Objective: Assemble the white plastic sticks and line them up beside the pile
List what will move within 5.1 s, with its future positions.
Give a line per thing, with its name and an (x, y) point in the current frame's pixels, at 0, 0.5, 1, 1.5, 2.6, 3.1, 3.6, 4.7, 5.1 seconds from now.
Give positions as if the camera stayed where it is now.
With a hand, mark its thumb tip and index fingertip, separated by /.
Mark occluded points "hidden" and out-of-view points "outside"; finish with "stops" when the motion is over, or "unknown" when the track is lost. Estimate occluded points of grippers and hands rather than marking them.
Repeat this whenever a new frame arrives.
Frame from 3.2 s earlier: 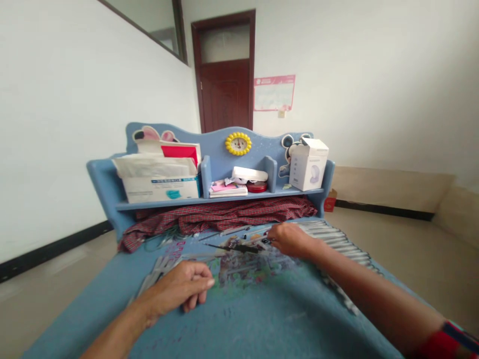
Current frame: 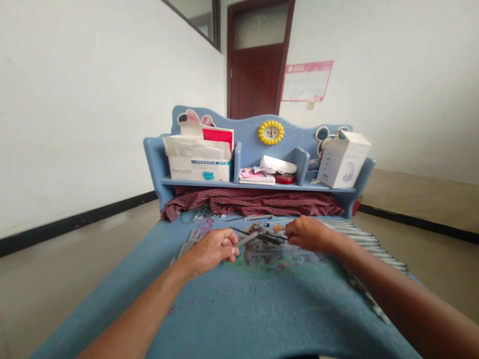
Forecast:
translucent white plastic pen barrel: (245, 239) (245, 240) (244, 247) (242, 223) (254, 248) (253, 253) (253, 256) stops
left hand: (238, 251)/(237, 247) (237, 251)/(237, 247) (240, 256)/(239, 253) (239, 237)/(239, 235) (247, 260)/(245, 254) (247, 264)/(246, 258) (245, 267)/(246, 262) stops
right hand: (293, 240)/(291, 243) (295, 239)/(294, 242) (289, 227)/(285, 230) (279, 227)/(279, 227) (275, 248)/(279, 244) (272, 250)/(275, 247) (271, 251)/(275, 251) (270, 254)/(277, 262) (271, 251)/(277, 257)

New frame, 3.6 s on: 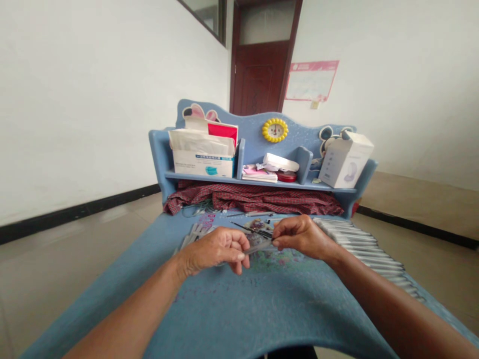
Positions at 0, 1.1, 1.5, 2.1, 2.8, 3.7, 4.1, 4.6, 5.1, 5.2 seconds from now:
translucent white plastic pen barrel: (255, 249) (257, 250) (257, 251) (257, 253) (258, 257) (255, 257) (248, 258) hidden hidden hidden
left hand: (248, 260)/(248, 255) (249, 261)/(249, 255) (248, 262)/(248, 256) (247, 263)/(248, 257) (248, 267)/(249, 260) (245, 267)/(246, 260) (241, 265)/(244, 260) (223, 231)/(223, 230) (192, 237)/(195, 242) (191, 240)/(193, 246)
right hand: (273, 245)/(277, 245) (272, 247)/(279, 256) (273, 245)/(278, 251) (271, 245)/(278, 257) (271, 251)/(280, 262) (261, 255)/(273, 262) (256, 264)/(263, 264) (272, 246)/(274, 250) (260, 247)/(264, 254) (256, 254)/(260, 260)

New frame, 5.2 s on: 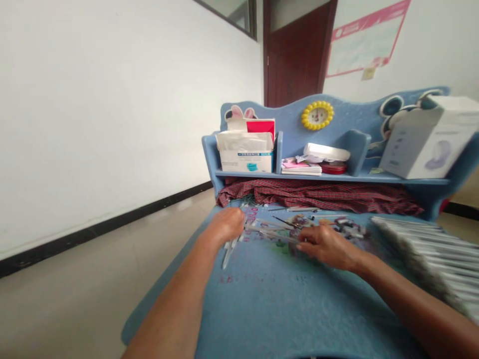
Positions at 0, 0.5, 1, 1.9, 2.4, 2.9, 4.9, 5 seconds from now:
translucent white plastic pen barrel: hidden (281, 239) (283, 237) (286, 228) (281, 222) (298, 226) (276, 222) (280, 221)
left hand: (239, 226)/(241, 231) (247, 237)/(249, 240) (258, 236)/(258, 239) (269, 217)/(268, 221) (271, 213)/(267, 220) (288, 220)/(284, 232) (285, 234)/(281, 238) (288, 234)/(283, 237)
right hand: (301, 246)/(305, 252) (304, 250)/(308, 257) (307, 247)/(313, 254) (304, 240)/(312, 254) (304, 236)/(304, 242) (317, 232)/(314, 232) (323, 208)/(321, 204) (319, 205)/(315, 204)

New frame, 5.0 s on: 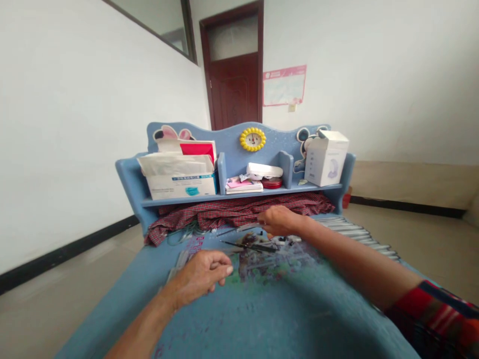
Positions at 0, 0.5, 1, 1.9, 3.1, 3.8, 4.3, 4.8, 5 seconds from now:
translucent white plastic pen barrel: (227, 255) (216, 244) (220, 248) (209, 249) (208, 242) (179, 233) (194, 238) (219, 255) (218, 254)
thin dark pen refill: hidden hidden hidden (257, 269) (221, 242) hidden hidden hidden hidden
left hand: (234, 268)/(232, 273) (228, 249)/(229, 255) (214, 242)/(216, 248) (204, 241)/(204, 248) (202, 239)/(203, 245) (175, 234)/(179, 236) (188, 237)/(191, 241) (208, 243)/(212, 248) (210, 243)/(216, 250)
right hand: (265, 226)/(262, 226) (230, 250)/(230, 242) (268, 260)/(264, 253) (282, 276)/(281, 284) (236, 239)/(241, 237) (264, 236)/(260, 233) (250, 252)/(243, 253) (237, 273)/(243, 268) (237, 272)/(239, 270)

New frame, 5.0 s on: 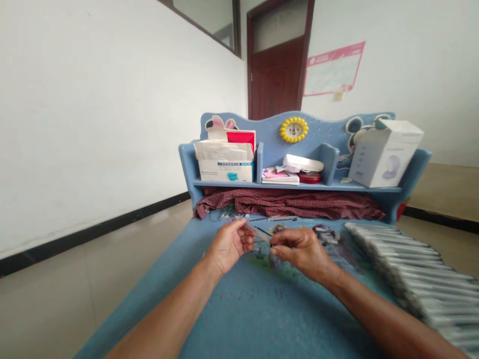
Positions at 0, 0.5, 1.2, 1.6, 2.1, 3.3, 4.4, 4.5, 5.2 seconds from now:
translucent white plastic pen barrel: (253, 231) (254, 232) (253, 229) (251, 228) (252, 229) (249, 227) (248, 222) (248, 223) (250, 225)
left hand: (246, 221)/(251, 228) (249, 222)/(253, 229) (252, 223)/(252, 228) (248, 220)/(247, 224) (251, 221)/(249, 226) (257, 227)/(259, 232) stops
right hand: (271, 251)/(272, 250) (269, 251)/(274, 243) (272, 244)/(271, 242) (267, 247)/(275, 250) (271, 245)/(269, 262) (273, 244)/(271, 260) (267, 247)/(263, 265) (264, 248)/(266, 267) (268, 249)/(269, 268)

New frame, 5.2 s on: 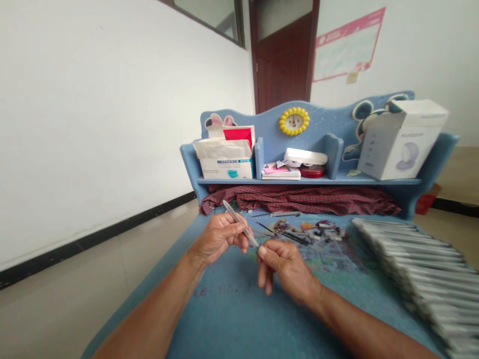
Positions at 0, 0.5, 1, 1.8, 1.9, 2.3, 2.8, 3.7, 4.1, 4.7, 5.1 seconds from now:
translucent white plastic pen barrel: (242, 224) (246, 223) (245, 224) (244, 224) (244, 224) (244, 224) (245, 227) (272, 221) (266, 227) (262, 230) (262, 229)
left hand: (247, 227)/(247, 230) (250, 224)/(250, 224) (251, 225)/(250, 225) (251, 225)/(251, 227) (251, 226)/(251, 227) (252, 229)/(253, 229) (249, 223)/(249, 225) (227, 233)/(225, 238) (215, 233)/(215, 239) (238, 233)/(236, 237) (238, 230)/(239, 234)
right hand: (258, 248)/(260, 266) (266, 241)/(266, 250) (264, 243)/(267, 249) (267, 240)/(266, 254) (268, 241)/(264, 256) (266, 241)/(263, 254) (256, 250)/(262, 259) (278, 238)/(279, 244) (278, 245)/(281, 254) (275, 248)/(278, 256) (277, 244)/(279, 251)

